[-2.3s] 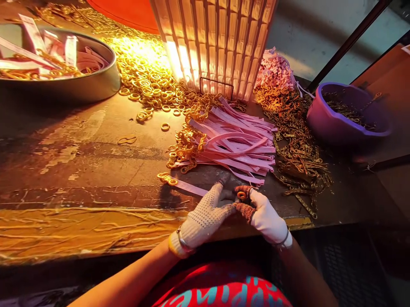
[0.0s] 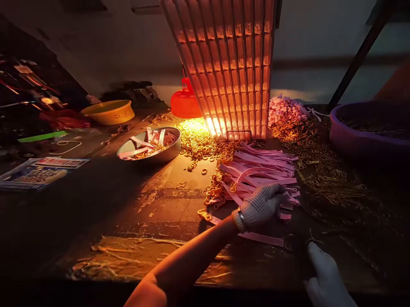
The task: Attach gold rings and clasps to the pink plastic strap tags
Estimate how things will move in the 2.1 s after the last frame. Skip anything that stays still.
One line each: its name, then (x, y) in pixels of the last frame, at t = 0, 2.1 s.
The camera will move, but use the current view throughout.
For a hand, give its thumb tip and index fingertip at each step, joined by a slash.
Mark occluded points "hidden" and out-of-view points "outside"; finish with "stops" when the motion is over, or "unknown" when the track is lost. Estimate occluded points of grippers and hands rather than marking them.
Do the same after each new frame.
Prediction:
pink strap tag: (256, 191) (247, 233)
right hand: (307, 267)/(290, 243) (305, 251)/(299, 244)

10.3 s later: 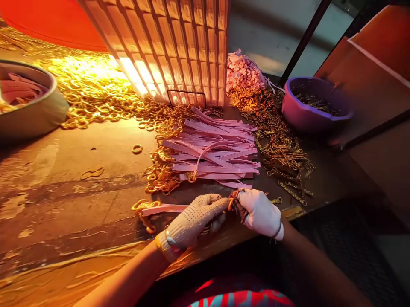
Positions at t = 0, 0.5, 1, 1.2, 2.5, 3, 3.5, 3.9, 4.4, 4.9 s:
bunch of gold rings: (213, 223) (213, 221) hidden hidden hidden hidden hidden (228, 203) (219, 205) (211, 224)
pink strap tag: hidden hidden hidden (201, 175) (202, 179) (204, 199) (182, 203) (182, 203) (182, 203) hidden
gold metal clasp: (233, 203) (235, 201) (264, 185) (260, 184) (229, 200) (242, 199) (260, 197) (260, 197) hidden hidden
gold metal clasp: hidden hidden hidden hidden hidden hidden hidden (283, 181) (237, 195) (230, 194)
left hand: (233, 201)/(223, 218) (233, 196)/(227, 209) (257, 175)/(255, 170) (252, 180)/(248, 181) (232, 203)/(227, 215) unknown
right hand: (233, 207)/(231, 207) (236, 204)/(233, 206) (272, 200)/(266, 184) (268, 204)/(258, 190) (238, 209)/(231, 207) (242, 204)/(243, 205) (280, 188)/(279, 188) (283, 187)/(278, 183) (236, 205)/(230, 187) (232, 194)/(228, 178)

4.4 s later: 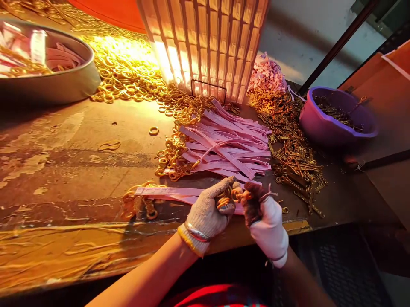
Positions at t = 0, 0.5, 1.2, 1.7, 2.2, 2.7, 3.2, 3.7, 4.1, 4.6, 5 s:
bunch of gold rings: (225, 202) (215, 220) (211, 219) (214, 226) (218, 221) (217, 217) (216, 213) (216, 209) hidden hidden hidden
pink strap tag: hidden hidden hidden hidden hidden hidden (213, 171) (212, 172) (215, 180) (213, 180) (217, 180)
gold metal clasp: (247, 195) (237, 192) (226, 194) (239, 195) (245, 198) (258, 202) (270, 205) (244, 195) (237, 198) (246, 201) (252, 206)
left hand: (230, 181)/(236, 182) (233, 195)/(242, 196) (217, 189)/(230, 196) (234, 198)/(228, 213) (233, 196)/(231, 200) (253, 188)/(251, 189) (254, 191)/(255, 189) (235, 190)/(230, 202) (237, 198)/(228, 209) (249, 203)/(239, 215) (247, 202)/(242, 208)
right hand: (243, 205)/(242, 185) (241, 193)/(240, 176) (236, 200)/(229, 185) (248, 204)/(237, 187) (250, 206)/(243, 200) (230, 207)/(229, 204) (271, 212)/(269, 198) (249, 211)/(238, 201) (243, 211)/(236, 207) (252, 212)/(245, 210) (250, 221)/(247, 221)

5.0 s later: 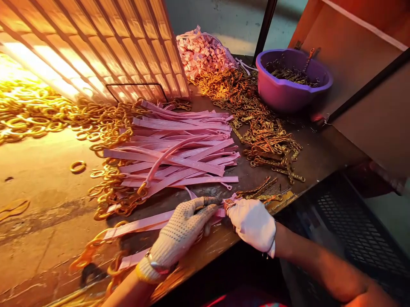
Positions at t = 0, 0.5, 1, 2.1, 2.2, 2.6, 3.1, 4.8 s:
bunch of gold rings: hidden (193, 226) (198, 236) (181, 242) (182, 242) (185, 242) hidden hidden
gold metal clasp: (231, 202) (253, 187) hidden hidden hidden hidden hidden hidden
gold metal clasp: hidden (267, 151) (229, 184) (211, 203) (208, 203) (196, 205) (211, 196) (228, 185)
left hand: (219, 204)/(220, 210) (207, 206)/(213, 189) (211, 203)/(219, 201) (211, 221)/(214, 219) (213, 220)/(215, 215) (212, 218)/(217, 201) (207, 204)/(204, 213) (211, 180)/(211, 183)
right hand: (234, 217)/(232, 219) (266, 151)/(264, 148) (229, 179)/(230, 176) (218, 206)/(213, 201) (215, 206)/(208, 202) (196, 207)/(182, 206) (218, 202)/(213, 196) (239, 198)/(228, 184)

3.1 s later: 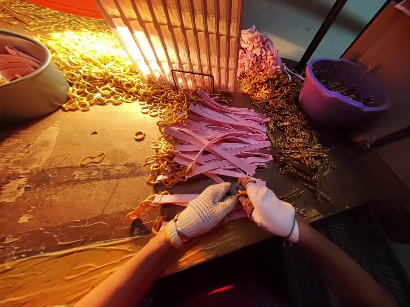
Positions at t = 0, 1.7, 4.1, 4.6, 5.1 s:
pink strap tag: hidden (222, 165) hidden (217, 183) (217, 183)
gold metal clasp: (240, 191) (259, 185) hidden hidden hidden
gold metal clasp: hidden hidden (308, 161) (290, 159) (244, 193)
left hand: (240, 198)/(234, 205) (243, 176)/(240, 178) unknown
right hand: (246, 198)/(241, 191) (267, 200)/(259, 184) (305, 164)/(303, 157) (292, 162)/(285, 153) (252, 197)/(238, 189)

